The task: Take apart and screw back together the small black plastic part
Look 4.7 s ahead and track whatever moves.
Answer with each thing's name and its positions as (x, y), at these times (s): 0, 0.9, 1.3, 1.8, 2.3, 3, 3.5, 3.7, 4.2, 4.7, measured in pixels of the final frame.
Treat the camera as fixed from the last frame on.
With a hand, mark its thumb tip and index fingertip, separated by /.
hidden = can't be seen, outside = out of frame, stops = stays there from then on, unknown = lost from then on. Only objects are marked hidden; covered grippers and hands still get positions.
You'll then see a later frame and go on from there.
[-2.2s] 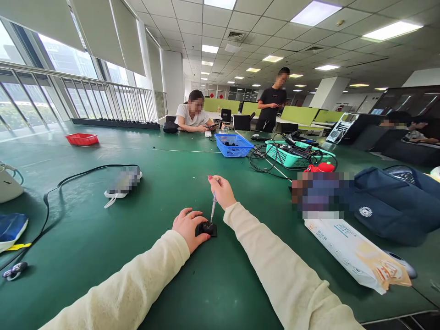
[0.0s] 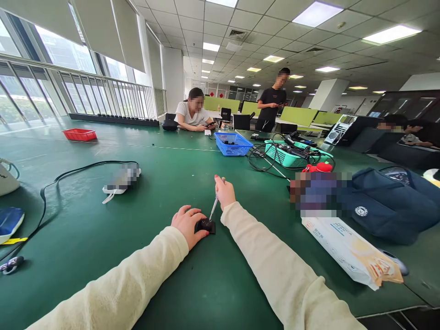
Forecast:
right hand: (216, 175)/(219, 190) (215, 178)/(217, 191) (216, 171)/(215, 192) (210, 182)/(215, 191) (212, 180)/(216, 190) (213, 177)/(217, 191) (213, 177)/(217, 191) (212, 177)/(216, 191) (204, 181)/(210, 195) (213, 174)/(216, 190)

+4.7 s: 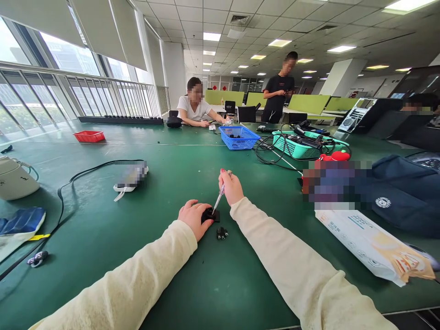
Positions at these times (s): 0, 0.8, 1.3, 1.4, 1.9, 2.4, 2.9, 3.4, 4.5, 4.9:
clear-handled screwdriver: (220, 195) (218, 195) (207, 198) (211, 202) (223, 203) (223, 203) (224, 201) (221, 198) (227, 195) (226, 195)
right hand: (219, 168)/(223, 185) (213, 176)/(221, 191) (197, 197)/(210, 204) (201, 200)/(213, 207) (219, 195)/(223, 206) (219, 196)/(219, 196) (219, 194)/(223, 188) (222, 194)/(224, 183) (230, 193)/(230, 181) (228, 193)/(228, 180)

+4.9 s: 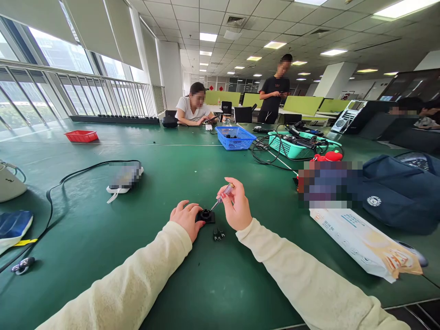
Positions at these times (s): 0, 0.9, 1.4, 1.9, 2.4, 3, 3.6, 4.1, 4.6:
clear-handled screwdriver: (222, 196) (222, 199) (219, 202) (214, 205) (219, 202) (216, 207) (213, 207) (209, 208) (220, 203)
right hand: (224, 194)/(224, 181) (225, 194)/(224, 180) (221, 199)/(218, 190) (216, 203)/(209, 200) (218, 200)/(217, 189) (216, 207)/(212, 200) (210, 210)/(208, 199) (208, 211)/(201, 200) (221, 202)/(217, 189)

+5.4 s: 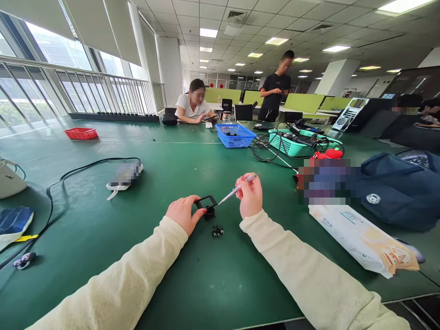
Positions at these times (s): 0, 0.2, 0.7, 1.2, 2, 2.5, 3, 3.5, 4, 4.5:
black rectangular plastic frame: (206, 203) (200, 196) (198, 210) (188, 208) hidden hidden (95, 206) (81, 211) (77, 212) (73, 212)
black round plastic housing: (209, 213) (209, 213) (209, 213) (208, 210) (135, 218) (102, 215) (100, 215) stops
small black insert with metal contacts: (217, 232) (217, 232) (217, 232) (212, 220) hidden hidden hidden hidden hidden hidden
left hand: (202, 208)/(198, 200) (196, 201)/(192, 196) (201, 214)/(199, 203) (216, 222)/(216, 217) (134, 216)/(139, 214) (102, 211)/(102, 208) (98, 204)/(100, 199) (88, 205)/(91, 200) unknown
right hand: (239, 177)/(242, 181) (243, 174)/(247, 179) (240, 176)/(243, 182) (239, 176)/(242, 181) (238, 177)/(239, 181) (237, 177)/(239, 182) (230, 183)/(232, 187) (228, 185)/(230, 188) stops

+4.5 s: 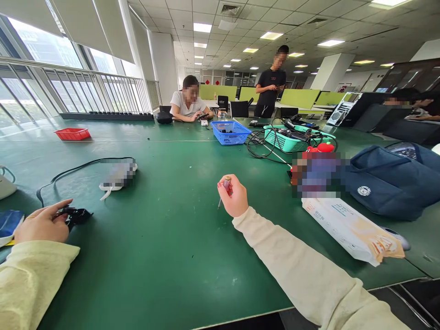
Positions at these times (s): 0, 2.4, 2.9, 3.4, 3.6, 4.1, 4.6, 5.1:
black rectangular plastic frame: (65, 214) hidden hidden (73, 206) (87, 205) (85, 211) (87, 216) (112, 207)
black round plastic housing: (82, 216) (82, 216) (82, 216) (82, 216) (82, 216) (82, 216) (90, 214) (114, 204)

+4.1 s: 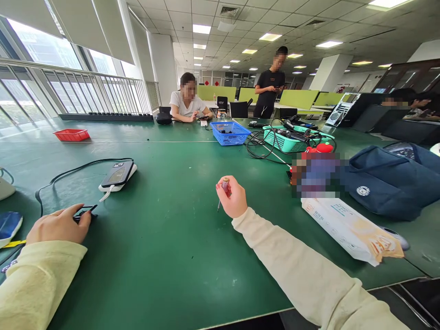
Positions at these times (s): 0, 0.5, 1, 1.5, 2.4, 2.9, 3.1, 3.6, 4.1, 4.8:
black rectangular plastic frame: (85, 212) (87, 217) (112, 208) (207, 218) stops
black round plastic housing: (89, 218) (90, 215) (114, 205) (155, 208) (205, 211) stops
left hand: (92, 211)/(81, 206) (96, 215)/(81, 208) (113, 209)/(113, 201) (201, 216)/(210, 213) (205, 218)/(207, 204) stops
right hand: (218, 185)/(220, 188) (218, 185)/(220, 187) (216, 186)/(218, 188) (214, 186)/(215, 180) (223, 176)/(235, 166) (215, 184)/(225, 170) (213, 186)/(224, 170) (214, 186)/(221, 170) (221, 180)/(222, 163) (221, 185)/(222, 170)

